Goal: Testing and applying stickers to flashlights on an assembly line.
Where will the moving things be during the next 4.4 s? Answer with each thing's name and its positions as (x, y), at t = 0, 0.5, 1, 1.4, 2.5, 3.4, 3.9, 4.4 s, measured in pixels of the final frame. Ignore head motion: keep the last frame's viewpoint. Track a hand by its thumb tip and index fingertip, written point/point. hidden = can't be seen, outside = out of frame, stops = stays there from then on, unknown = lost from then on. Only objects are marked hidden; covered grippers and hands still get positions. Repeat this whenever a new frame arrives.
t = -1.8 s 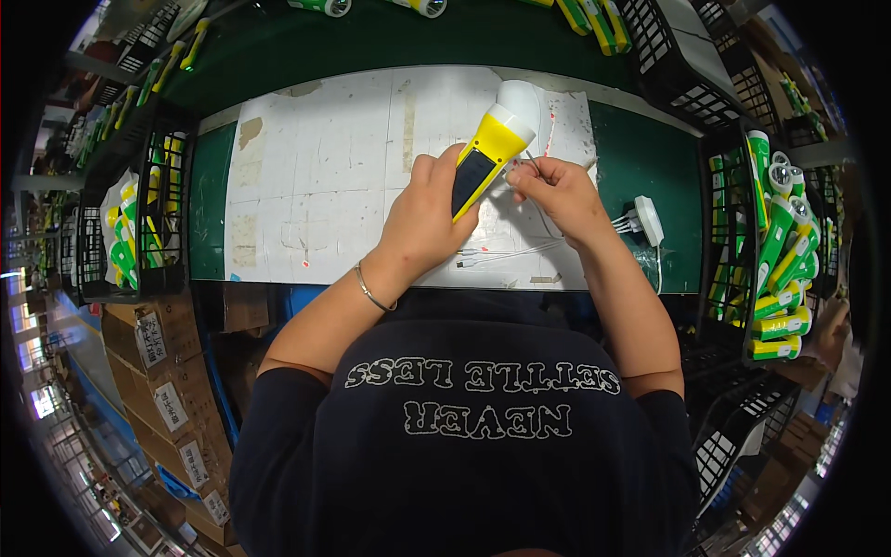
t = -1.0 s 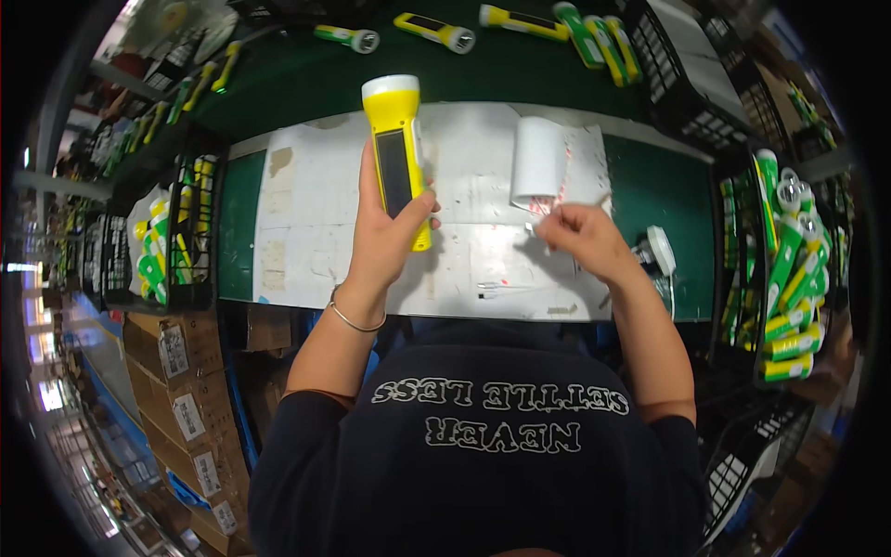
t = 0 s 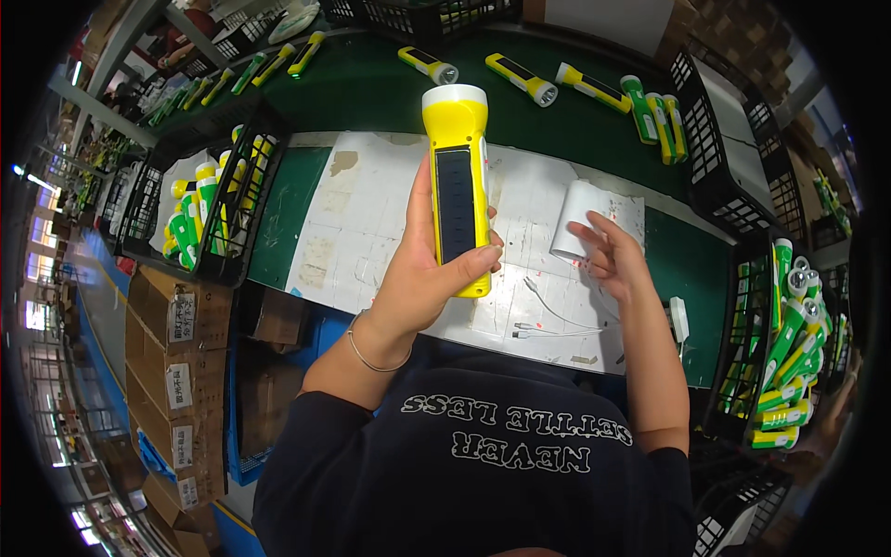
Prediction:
yellow and green flashlight: (458, 192) (475, 197) (512, 192) (522, 190) (502, 187) (503, 188) (506, 187) (520, 190)
white sheet of red stickers: (579, 220) (592, 217) (579, 220) (605, 190) (574, 221) stops
thin metal pin tool: hidden hidden hidden hidden hidden hidden (603, 200) (585, 181)
left hand: (495, 257)/(441, 159) (502, 248)/(462, 174) (526, 233)/(497, 168) (541, 221)/(516, 172) (513, 203)/(500, 174) (520, 210)/(495, 172) (525, 204)/(500, 173) (532, 223)/(516, 169)
right hand: (596, 216)/(589, 219) (591, 259)/(594, 210) (520, 260)/(516, 228) (587, 234)/(588, 220) (598, 204)/(602, 190) (605, 220)/(601, 219) (603, 212)/(605, 209) (586, 180)/(583, 167)

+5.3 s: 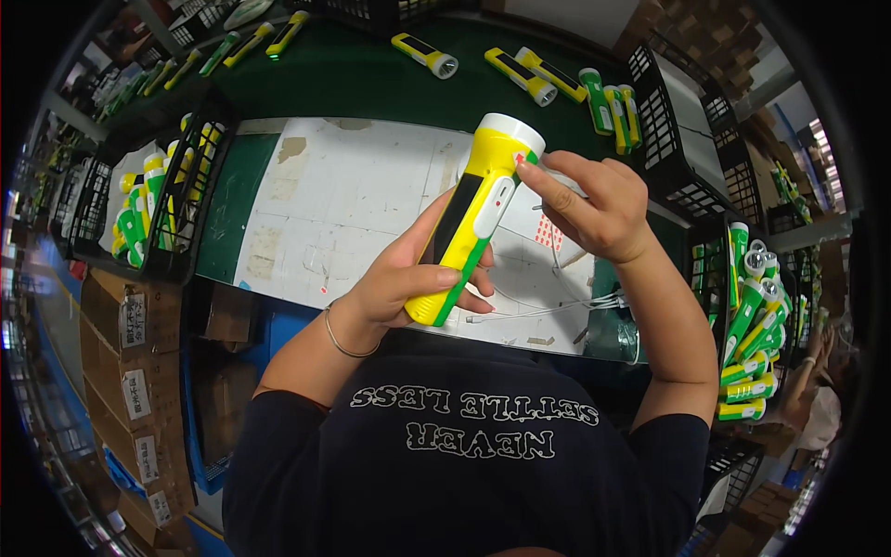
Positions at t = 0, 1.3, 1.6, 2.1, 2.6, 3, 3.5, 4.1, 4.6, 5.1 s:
yellow and green flashlight: (617, 118) (617, 118) (613, 109) (591, 122) (524, 210) (523, 223) (523, 238) (498, 213) (502, 234) (499, 243)
left hand: (455, 278)/(473, 192) (104, 373)/(111, 376) (103, 348)/(98, 343) (441, 147)/(472, 152) (507, 180)/(526, 199) (510, 194)/(523, 212) (509, 199)/(526, 211) (477, 158)/(508, 179) (511, 222)/(510, 213) (418, 259)/(434, 229)
right hand: (554, 188)/(521, 169) (528, 148)/(528, 140) (601, 140)/(622, 135) (592, 162)/(560, 170) (538, 274)/(518, 279) (548, 270)/(529, 273) (521, 271)/(531, 275) (487, 331)/(516, 324) (549, 231)/(565, 237) (548, 277)/(553, 219)

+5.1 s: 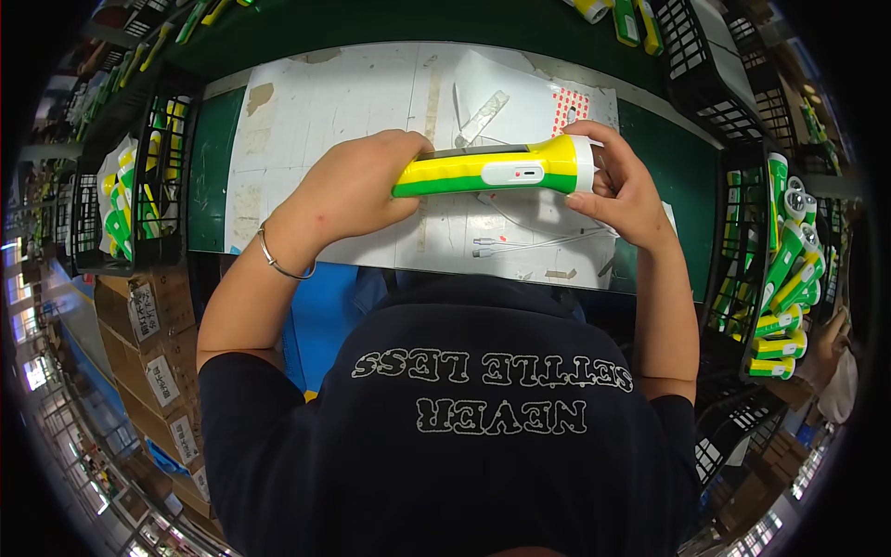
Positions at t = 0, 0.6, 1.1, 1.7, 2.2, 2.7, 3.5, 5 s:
yellow and green flashlight: (496, 170) (481, 170) (474, 186) (464, 170) (503, 153) (463, 122) (446, 167) outside
yellow and green flashlight: (588, 7) (588, 7) (588, 7) (588, 7) (588, 7) (588, 7) (588, 7) (583, 115)
white charging cable: (529, 228) (529, 228) (529, 228) (537, 193) (559, 201) (563, 221) (537, 222) (537, 222)
left hand: (408, 193)/(423, 156) (390, 202)/(407, 161) (424, 231)/(441, 180) (475, 204)/(457, 148) (496, 205)/(485, 136) (466, 167)/(449, 102) (428, 211)/(427, 140) (559, 71)/(603, 115)
right hand: (567, 206)/(568, 134) (564, 203)/(564, 130) (536, 210)/(528, 134) (510, 173)/(513, 168) (533, 167)/(530, 169) (538, 172)/(538, 179) (536, 184)/(536, 179) (631, 97)/(603, 55)

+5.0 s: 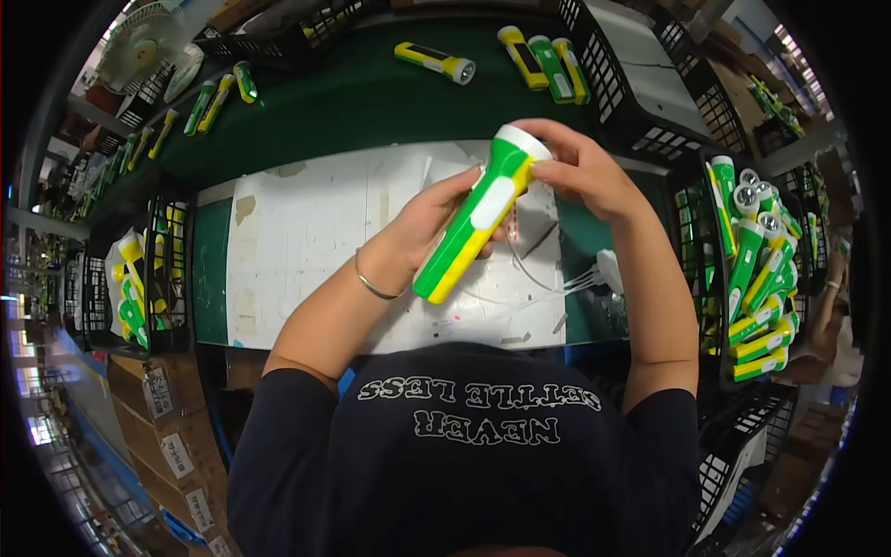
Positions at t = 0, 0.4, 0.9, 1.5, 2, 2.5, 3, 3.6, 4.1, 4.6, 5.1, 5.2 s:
yellow and green flashlight: (480, 213) (456, 254) (436, 262) (474, 331) (472, 301) (446, 262) (425, 281) (420, 294) (434, 279) (432, 294) (443, 331) (434, 340)
thin metal pin tool: hidden hidden hidden hidden hidden (495, 275) (507, 264) (522, 248) (518, 249) (521, 247) hidden hidden
left hand: (468, 171)/(515, 197) (451, 213)/(480, 231) (431, 218)/(462, 230) (477, 233)/(499, 225) (480, 215)/(499, 212) (451, 223)/(463, 220) (396, 213)/(438, 221) (426, 241)/(455, 252) (422, 237)/(437, 237) (454, 256)/(444, 239) (453, 280)/(475, 272) (462, 299)/(483, 294)
right hand: (532, 176)/(510, 139) (538, 246)/(525, 259) (480, 289)/(483, 294) (454, 365)/(444, 361) (445, 343)/(441, 343) (500, 288)/(486, 297) (464, 377)/(477, 369) (494, 252)/(512, 276) (499, 254)/(509, 274) (506, 251)/(513, 271) (524, 246)/(504, 249) (515, 271)/(493, 251)

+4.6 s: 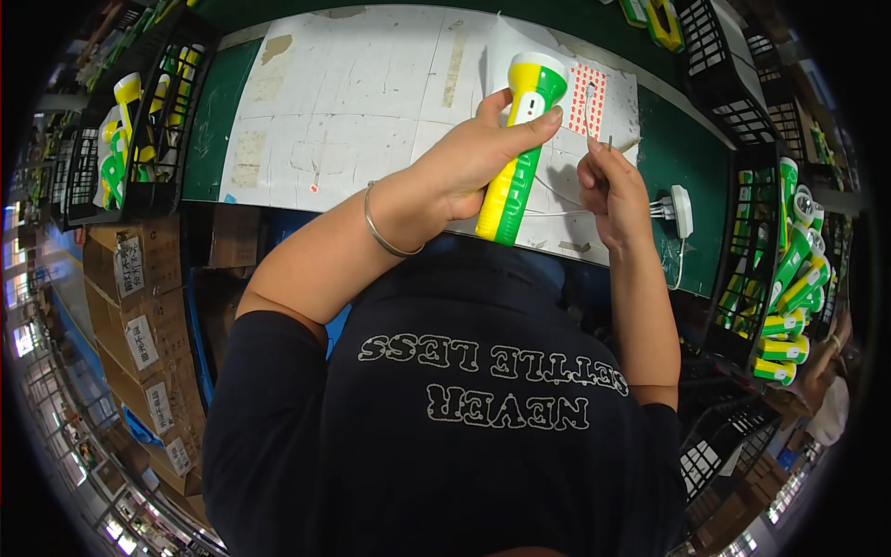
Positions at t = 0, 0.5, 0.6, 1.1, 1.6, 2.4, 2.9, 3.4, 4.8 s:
yellow and green flashlight: (519, 149) (527, 194) (521, 199) (550, 176) (541, 169) (515, 129) (530, 131) (409, 62) hidden
yellow and green flashlight: hidden hidden hidden hidden hidden hidden hidden (830, 340) (834, 389)
white charging cable: (560, 196) hidden hidden hidden hidden (578, 166) (593, 177) (624, 204) hidden
left hand: (556, 113)/(523, 109) (553, 137)/(558, 150) (565, 161)/(566, 176) (478, 142)/(498, 149) (487, 213)/(504, 141) (514, 174)/(499, 109) (519, 171)/(517, 102) (481, 97)/(460, 43) (779, 320)/(804, 314)
right hand: (592, 142)/(593, 167) (626, 136)/(596, 136) (618, 156)/(585, 133) (654, 192)/(622, 132) (622, 185)/(599, 121) (555, 146)/(552, 153) (562, 146)/(561, 158) (600, 183)/(614, 174) (778, 387)/(795, 389)

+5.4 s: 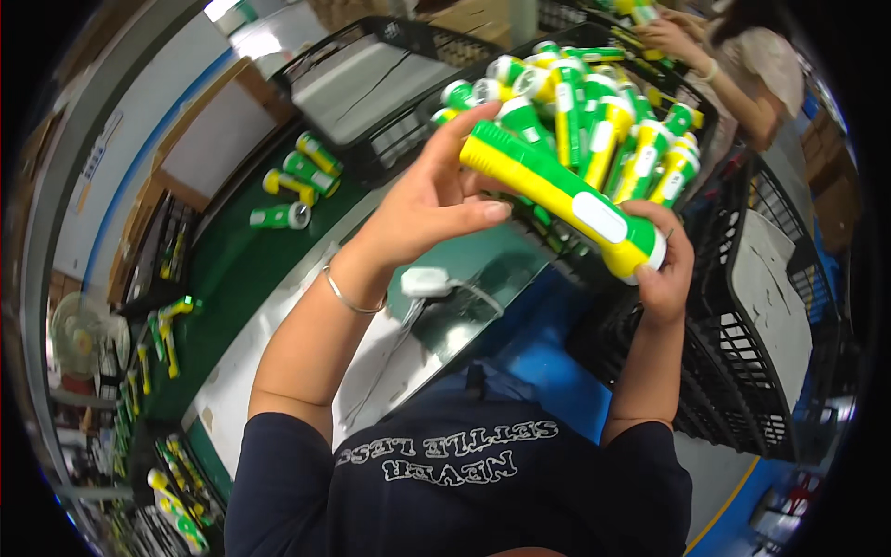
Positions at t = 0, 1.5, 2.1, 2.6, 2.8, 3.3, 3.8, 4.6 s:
yellow and green flashlight: (564, 198) (237, 372) (233, 374) (121, 312) hidden hidden hidden hidden
yellow and green flashlight: (280, 217) (280, 217) (280, 217) (280, 217) (280, 217) (280, 217) (284, 224) (295, 361)
left hand: (507, 209)/(504, 129) (254, 396)/(218, 377) (252, 397)/(216, 371) (115, 360)/(81, 342) unknown
right hand: (641, 264)/(631, 201) (295, 299)/(284, 253) (287, 322)/(276, 262) (283, 336)/(256, 298) (292, 337)/(270, 308) (281, 270)/(268, 251) (299, 234)/(311, 205) (324, 333)/(331, 343)

